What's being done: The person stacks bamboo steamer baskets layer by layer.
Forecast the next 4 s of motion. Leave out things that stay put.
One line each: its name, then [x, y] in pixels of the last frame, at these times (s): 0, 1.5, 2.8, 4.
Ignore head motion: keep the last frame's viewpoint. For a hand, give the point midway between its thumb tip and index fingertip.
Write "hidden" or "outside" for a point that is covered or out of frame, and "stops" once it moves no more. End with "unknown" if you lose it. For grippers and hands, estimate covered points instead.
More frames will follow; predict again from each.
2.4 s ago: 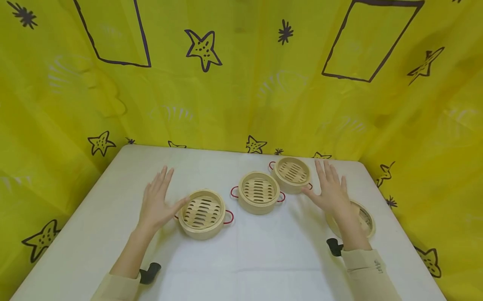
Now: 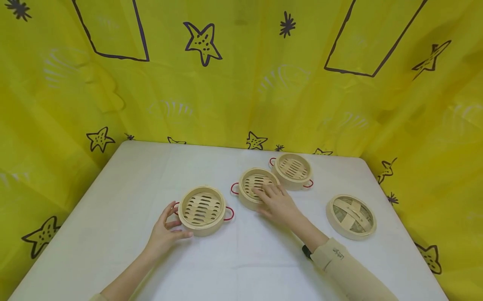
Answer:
bamboo steamer basket with red handles: [258, 188] [258, 187] [243, 181] [209, 191]
right hand: [258, 200] [262, 205] [245, 200] [209, 211]

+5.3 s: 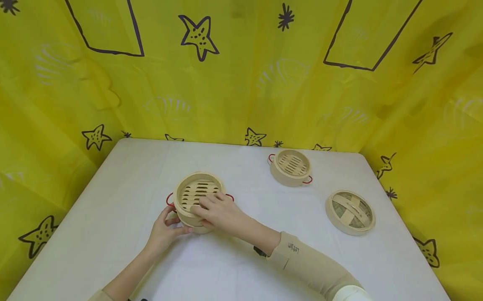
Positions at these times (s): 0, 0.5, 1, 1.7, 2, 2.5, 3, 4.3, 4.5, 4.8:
right hand: [200, 217] [200, 218] [202, 218] [215, 205] [231, 193] [254, 179] [269, 171] [287, 173] stops

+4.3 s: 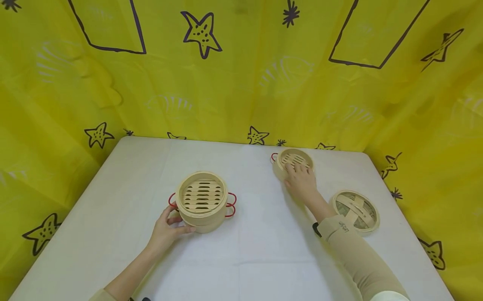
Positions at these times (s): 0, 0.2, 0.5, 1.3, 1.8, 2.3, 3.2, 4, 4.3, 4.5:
bamboo steamer basket with red handles: [294, 165] [294, 165] [294, 165] [293, 164] [285, 161] [274, 159] [248, 162] [221, 177] [212, 179] [208, 181]
right hand: [290, 172] [290, 172] [291, 172] [291, 173] [283, 172] [272, 172] [249, 181] [222, 196] [214, 199] [209, 200]

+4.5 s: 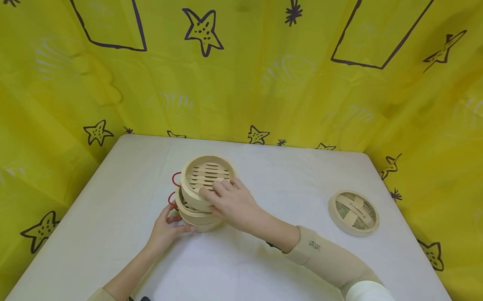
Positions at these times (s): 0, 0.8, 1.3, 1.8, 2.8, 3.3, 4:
right hand: [209, 199] [201, 201] [199, 204] [200, 205] [204, 204] [219, 200] [256, 192]

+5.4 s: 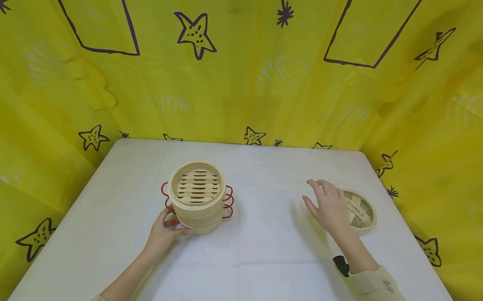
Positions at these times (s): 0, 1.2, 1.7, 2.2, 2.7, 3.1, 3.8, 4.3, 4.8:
round woven bamboo steamer lid: [352, 210] [352, 210] [352, 210] [351, 210] [352, 211] [351, 210] [352, 209] [343, 201] [330, 191]
right hand: [310, 191] [347, 199] [356, 205] [359, 210] [360, 209] [360, 210] [363, 208] [354, 199] [341, 190]

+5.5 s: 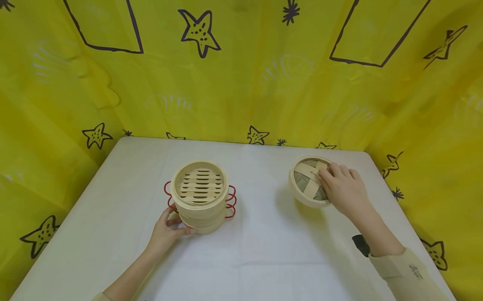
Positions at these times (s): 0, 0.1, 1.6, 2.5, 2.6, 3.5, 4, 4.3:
round woven bamboo steamer lid: [315, 181] [313, 180] [256, 166] [218, 168] [215, 168] [198, 175] stops
right hand: [325, 178] [324, 177] [266, 163] [228, 162] [225, 161] [205, 167] [202, 170] [202, 171]

